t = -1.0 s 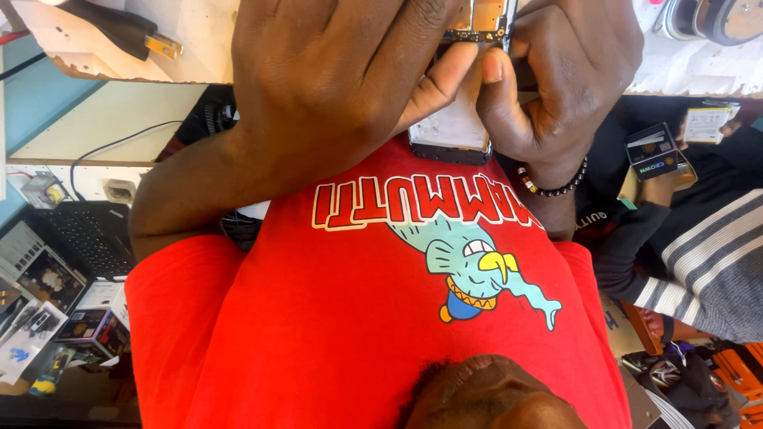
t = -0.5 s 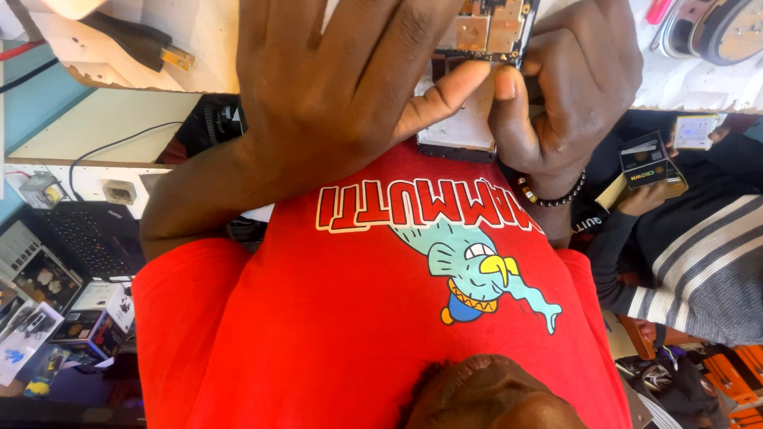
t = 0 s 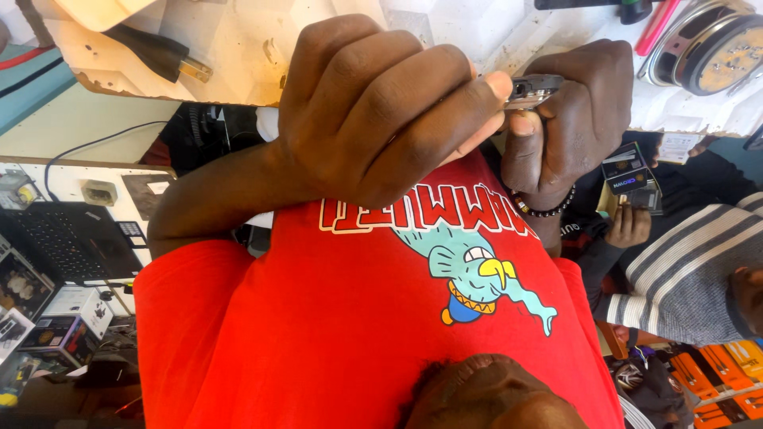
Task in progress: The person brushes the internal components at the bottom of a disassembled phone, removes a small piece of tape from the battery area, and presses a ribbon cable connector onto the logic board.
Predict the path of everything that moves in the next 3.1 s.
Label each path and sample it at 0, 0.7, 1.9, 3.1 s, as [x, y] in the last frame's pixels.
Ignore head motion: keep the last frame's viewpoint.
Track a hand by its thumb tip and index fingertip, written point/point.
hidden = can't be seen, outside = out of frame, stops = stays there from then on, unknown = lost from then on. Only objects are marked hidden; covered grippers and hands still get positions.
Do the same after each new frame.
disassembled smartphone: [507, 105] [504, 125] [481, 59] [469, 57]
left hand: [464, 85]/[483, 75] [474, 117]/[446, 169] [435, 85]/[434, 15] [401, 39]/[396, 34]
right hand: [513, 116]/[529, 96] [513, 121]/[517, 96] [511, 69]/[531, 68] [518, 36]/[536, 41]

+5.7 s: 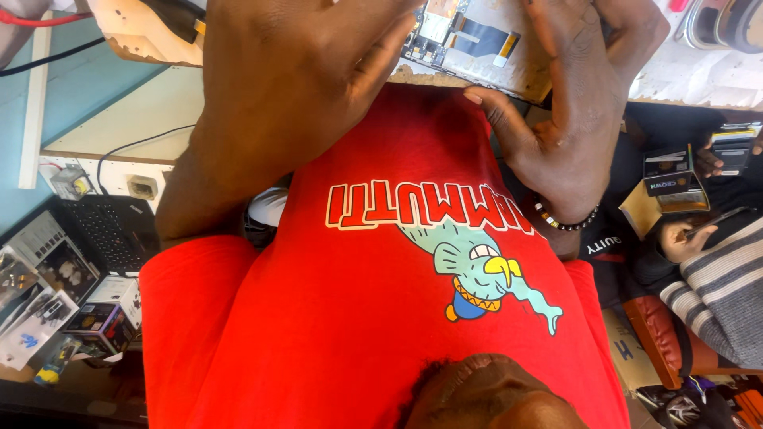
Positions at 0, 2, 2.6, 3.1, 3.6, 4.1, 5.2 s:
disassembled smartphone: [477, 36] [492, 43] [479, 45] [480, 44] [485, 31] [491, 35] [503, 36]
left hand: [384, 33]/[395, 10] [424, 16]/outside [372, 81]/[371, 16] [374, 83]/[384, 25] [382, 79]/[369, 28] [427, 79]/[406, 26] [416, 91]/[423, 4]
right hand: [470, 105]/[533, 7] [476, 128]/[559, 31] [479, 119]/[560, 15] [485, 120]/[557, 17] [518, 100]/[571, 23] [475, 71]/[522, 34] [484, 112]/[555, 9]

